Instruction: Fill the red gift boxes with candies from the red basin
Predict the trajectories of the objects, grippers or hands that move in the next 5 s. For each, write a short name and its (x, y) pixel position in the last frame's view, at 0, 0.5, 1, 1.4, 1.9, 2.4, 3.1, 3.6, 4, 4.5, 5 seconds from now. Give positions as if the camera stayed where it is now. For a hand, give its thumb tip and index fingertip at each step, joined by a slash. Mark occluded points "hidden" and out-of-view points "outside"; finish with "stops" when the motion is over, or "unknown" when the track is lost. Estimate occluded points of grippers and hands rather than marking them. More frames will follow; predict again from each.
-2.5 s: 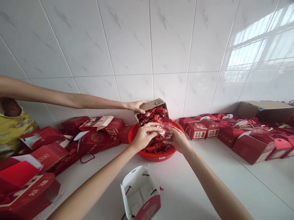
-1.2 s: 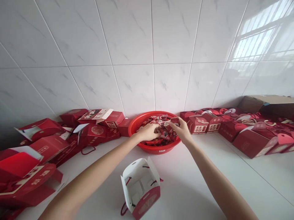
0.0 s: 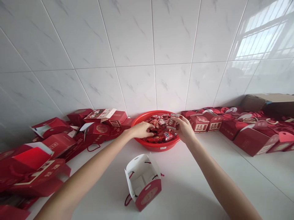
left hand: (153, 135)/(156, 131) (156, 135)/(162, 129) (159, 122)/(158, 123) (158, 117)/(158, 120) (167, 124)/(167, 121) (158, 140)/(162, 131) (155, 117)/(152, 119) (149, 114)/(147, 117) (152, 119)/(151, 117) (164, 129)/(164, 125) (160, 140)/(161, 137)
right hand: (171, 117)/(173, 117) (171, 118)/(172, 117) (171, 118)/(172, 118) (168, 119)/(169, 118) (165, 119)/(166, 119) (168, 121)/(171, 118) (168, 121)/(171, 118) (166, 122)/(169, 119) (165, 125)/(166, 121) (162, 126)/(164, 123) (167, 122)/(168, 120)

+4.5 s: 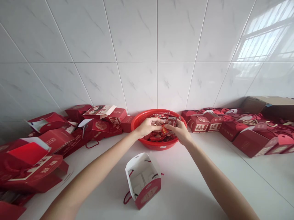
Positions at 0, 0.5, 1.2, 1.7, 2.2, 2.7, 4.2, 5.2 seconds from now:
red gift box with cord handles: (143, 181) (143, 181) (143, 181) (143, 181) (143, 181) (151, 176) (152, 175) (150, 181)
handful of red wrapped candies: (170, 124) (173, 123) (173, 123) (171, 126) (153, 155) (155, 148) (153, 176) hidden
left hand: (165, 128)/(165, 124) (160, 139)/(161, 135) (165, 131)/(166, 128) (159, 131)/(158, 114) (134, 172)/(140, 168) (139, 160)/(154, 159) (139, 163)/(158, 151) (143, 171)/(158, 153)
right hand: (163, 124)/(165, 122) (168, 121)/(169, 119) (170, 120)/(170, 118) (165, 125)/(165, 122) (149, 159)/(150, 156) (147, 154)/(154, 154) (168, 164)/(164, 165) (157, 189)/(153, 171)

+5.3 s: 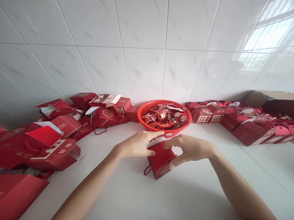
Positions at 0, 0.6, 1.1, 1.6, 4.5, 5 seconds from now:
red gift box with cord handles: (162, 160) (164, 161) (163, 158) (165, 158) (224, 122) (224, 122)
left hand: (154, 153)/(166, 134) (160, 159)/(159, 155) (161, 155)/(162, 146) (158, 150)/(164, 135) (135, 129)/(136, 126) (115, 107)/(117, 103)
right hand: (168, 167)/(168, 157) (171, 158)/(168, 147) (173, 138)/(175, 139) (166, 149)/(166, 145) (162, 185)/(157, 185) (142, 211)/(141, 209)

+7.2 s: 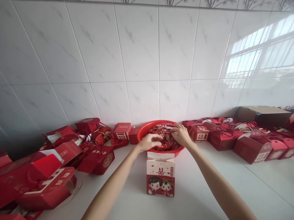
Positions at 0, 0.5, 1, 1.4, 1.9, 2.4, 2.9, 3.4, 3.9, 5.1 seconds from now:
left hand: (163, 143)/(164, 139) (163, 137)/(163, 138) (152, 129)/(153, 126) (160, 142)/(162, 142) (162, 139)/(163, 139) (154, 128)/(156, 129) (156, 129)/(157, 130) (157, 128)/(158, 131) unknown
right hand: (173, 132)/(168, 131) (170, 133)/(166, 131) (171, 139)/(167, 137) (177, 133)/(173, 130) (171, 128)/(169, 124) (167, 133)/(167, 134) (164, 133)/(169, 133) (165, 132)/(166, 132) (170, 143)/(168, 142) (179, 129)/(178, 127)

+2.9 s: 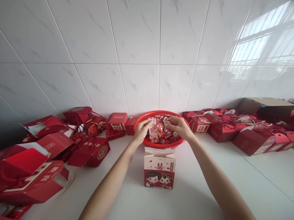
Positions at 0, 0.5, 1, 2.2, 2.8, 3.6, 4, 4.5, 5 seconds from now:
clear pink candy packets: (154, 130) (155, 131) hidden (153, 131) (152, 131) (148, 127) (148, 128) (149, 123) (148, 133)
bunch of red candy packets: hidden hidden hidden hidden hidden hidden (167, 125) (165, 131) (168, 138)
right hand: (163, 125)/(169, 126) (165, 124)/(166, 125) (169, 135)/(167, 135) (180, 121)/(179, 119) (173, 140)/(173, 139) (162, 141)/(164, 140) (165, 123)/(170, 124) (164, 131)/(162, 127) (159, 142)/(163, 142)

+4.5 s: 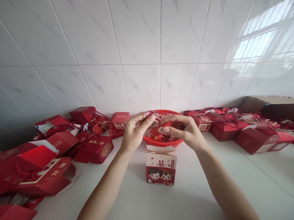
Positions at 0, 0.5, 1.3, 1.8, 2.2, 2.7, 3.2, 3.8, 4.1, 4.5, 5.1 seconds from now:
clear pink candy packets: (150, 122) (149, 131) (149, 144) (149, 147) (150, 147) (149, 146) (149, 145) (150, 144) (151, 145) (161, 130) (159, 145)
bunch of red candy packets: (165, 129) (169, 135) (173, 148) (167, 145) (165, 150) (163, 147) (166, 145) hidden hidden hidden hidden
left hand: (154, 116)/(156, 119) (155, 128)/(155, 136) (161, 152)/(158, 150) (159, 164)/(158, 142) (160, 165)/(160, 148) (159, 163)/(157, 148) (160, 162)/(159, 145) (159, 163)/(158, 145) (161, 160)/(158, 144) (157, 147)/(156, 141) (162, 156)/(162, 147)
right hand: (164, 129)/(162, 125) (159, 139)/(164, 140) (174, 148)/(171, 148) (169, 145)/(169, 150) (162, 150)/(161, 153) (156, 149)/(159, 149) (166, 144)/(170, 144) (162, 145)/(160, 151) (151, 144)/(150, 143) (173, 118)/(179, 120) (161, 136)/(166, 138)

